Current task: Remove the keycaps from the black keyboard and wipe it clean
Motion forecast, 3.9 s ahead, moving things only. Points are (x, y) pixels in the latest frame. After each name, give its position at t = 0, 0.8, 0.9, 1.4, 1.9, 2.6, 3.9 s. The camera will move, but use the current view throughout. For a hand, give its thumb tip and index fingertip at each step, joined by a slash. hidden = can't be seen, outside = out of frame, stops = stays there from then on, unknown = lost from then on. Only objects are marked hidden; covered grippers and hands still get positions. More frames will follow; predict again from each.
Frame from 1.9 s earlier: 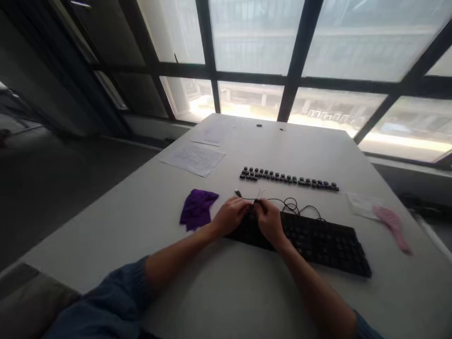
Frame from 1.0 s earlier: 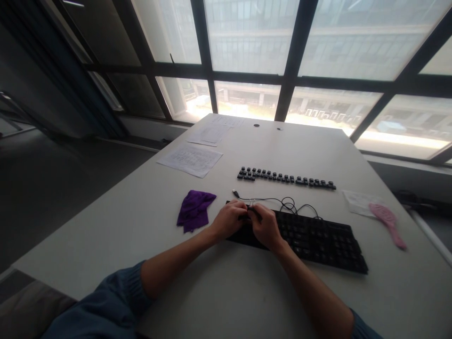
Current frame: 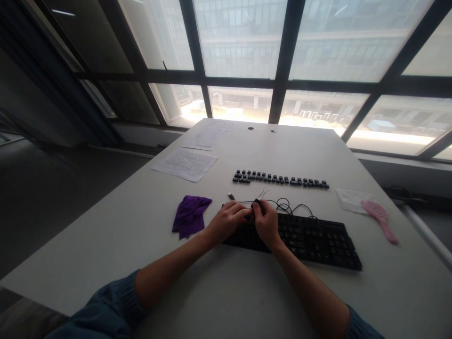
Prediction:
wire keycap puller: (258, 201) (262, 198) (262, 198) (261, 198) (269, 197) (255, 205) (251, 210)
black keycap: (251, 213) (251, 177) (251, 180) stops
left hand: (246, 219)/(252, 214) (252, 182)/(253, 178) (253, 182)/(254, 180) (252, 182)/(253, 180) (248, 179)/(249, 176) (244, 212)/(252, 215) (250, 221)/(255, 220)
right hand: (255, 204)/(254, 212) (258, 200)/(256, 209) (258, 200)/(256, 209) (257, 200)/(255, 209) (264, 197)/(261, 204) (254, 208)/(255, 215) (251, 214)/(251, 222)

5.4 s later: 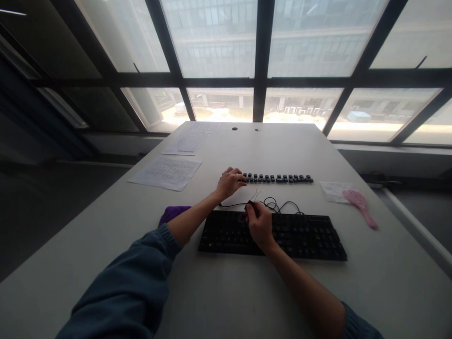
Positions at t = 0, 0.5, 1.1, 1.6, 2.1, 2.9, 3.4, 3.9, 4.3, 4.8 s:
wire keycap puller: (251, 202) (250, 202) (260, 199) (247, 208) (241, 213) (243, 214) (248, 208) (253, 204) stops
black keycap: hidden hidden hidden hidden hidden hidden hidden (247, 217) (239, 190) (247, 182)
left hand: (245, 184)/(245, 182) (243, 186)/(243, 183) (237, 194)/(242, 193) (237, 219)/(244, 219) (237, 228)/(242, 228) (242, 226)/(248, 224) (243, 225)/(246, 223) (245, 225)/(249, 223) (240, 193)/(240, 189) (249, 184)/(249, 183)
right hand: (248, 205)/(247, 213) (247, 206)/(247, 213) (256, 199)/(254, 205) (246, 213)/(248, 220) (243, 217)/(245, 225) (244, 218)/(244, 226) (247, 213)/(247, 221) (251, 207)/(250, 216) (253, 205)/(252, 213) (253, 205)/(252, 212)

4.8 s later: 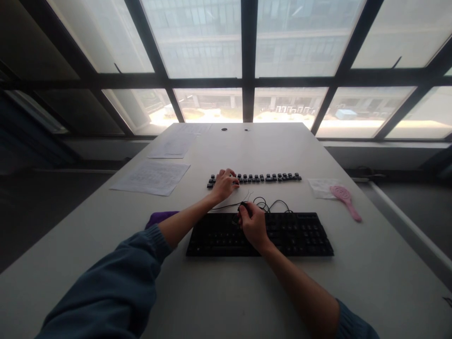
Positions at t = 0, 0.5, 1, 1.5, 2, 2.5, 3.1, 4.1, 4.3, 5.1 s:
wire keycap puller: (244, 203) (244, 203) (252, 200) (241, 209) (236, 215) (237, 217) (243, 210) (251, 205) (251, 204) (257, 200)
black keycap: hidden hidden hidden hidden hidden hidden (239, 222) (240, 184) stops
left hand: (238, 186)/(239, 185) (238, 185)/(239, 182) (221, 193)/(227, 193) (229, 221)/(238, 221) (229, 225)/(237, 226) (238, 229)/(241, 229) (238, 228)/(240, 221) (242, 186)/(242, 184) (242, 185)/(242, 183) (237, 191)/(240, 192)
right hand: (241, 206)/(240, 214) (240, 206)/(240, 215) (248, 201)/(247, 208) (240, 213)/(241, 221) (237, 219)/(240, 227) (238, 221)/(237, 227) (242, 214)/(243, 223) (247, 207)/(247, 215) (247, 207)/(246, 215) (254, 202)/(252, 209)

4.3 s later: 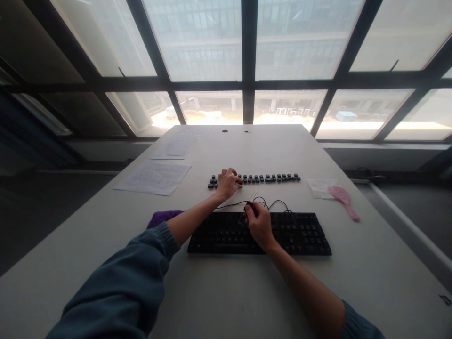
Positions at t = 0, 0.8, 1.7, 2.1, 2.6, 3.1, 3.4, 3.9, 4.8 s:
wire keycap puller: (251, 203) (257, 199) (245, 210) (243, 213) (243, 214) (245, 213) (253, 206) (256, 204) (256, 204)
black keycap: hidden hidden hidden hidden hidden hidden (248, 220) (239, 191) (243, 183)
left hand: (241, 185)/(242, 183) (237, 191)/(240, 191) (238, 226)/(244, 223) (241, 227)/(243, 225) (244, 227)/(245, 228) (245, 225)/(246, 225) (245, 226)/(248, 223) (240, 195)/(241, 193) (244, 181)/(244, 180)
right hand: (247, 206)/(246, 214) (253, 201)/(252, 208) (244, 214)/(245, 222) (244, 216)/(245, 224) (243, 218)/(243, 224) (245, 215)/(245, 222) (250, 210)/(252, 219) (253, 206)/(252, 214) (252, 206)/(252, 214)

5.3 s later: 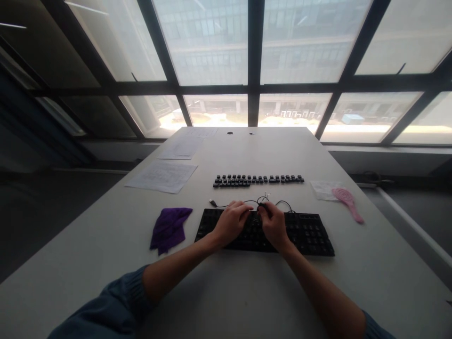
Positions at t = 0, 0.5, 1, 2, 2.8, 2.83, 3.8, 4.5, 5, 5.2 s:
wire keycap puller: (263, 204) (255, 209) (252, 213) (266, 202) (266, 202) (266, 202) (267, 206) (258, 213) (260, 211) (264, 208)
black keycap: hidden hidden hidden (258, 218) (252, 182) stops
left hand: (249, 211)/(255, 210) (246, 223)/(253, 222) (254, 225)/(253, 226) (257, 223)/(259, 222) (253, 184)/(254, 183) (253, 184)/(254, 183) (258, 222)/(261, 218) (257, 226)/(258, 225) (259, 224)/(260, 225) (260, 223)/(262, 222)
right hand: (260, 207)/(260, 214) (255, 212)/(255, 219) (254, 216)/(253, 221) (263, 205)/(263, 214) (262, 205)/(262, 213) (262, 205)/(262, 213) (264, 209)/(263, 215) (259, 215)/(259, 221) (262, 213)/(260, 219) (263, 211)/(263, 219)

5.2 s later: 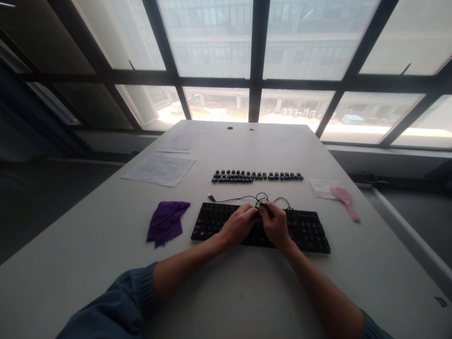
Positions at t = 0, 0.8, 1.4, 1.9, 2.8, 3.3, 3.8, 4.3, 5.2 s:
wire keycap puller: (263, 204) (269, 199) (269, 200) (274, 197) (264, 208) (263, 208) (267, 206) (272, 202) (275, 199)
black keycap: (258, 214) (255, 178) (255, 179) (255, 181) (255, 181) (255, 181) (255, 181) (255, 181) hidden
black keycap: hidden hidden hidden hidden hidden hidden hidden (264, 214) (259, 177)
left hand: (258, 219)/(260, 218) (255, 182)/(256, 180) (255, 181)/(257, 179) (254, 187)/(258, 187) (256, 219)/(261, 220) (262, 220)/(264, 221) (263, 218)/(264, 219) (262, 220)/(265, 212) (259, 182)/(261, 178)
right hand: (261, 207)/(261, 215) (266, 202)/(265, 210) (265, 202)/(265, 211) (271, 198)/(269, 206) (263, 209)/(263, 216) (263, 210)/(261, 214) (266, 208)/(264, 213) (269, 204)/(270, 213) (272, 201)/(271, 209)

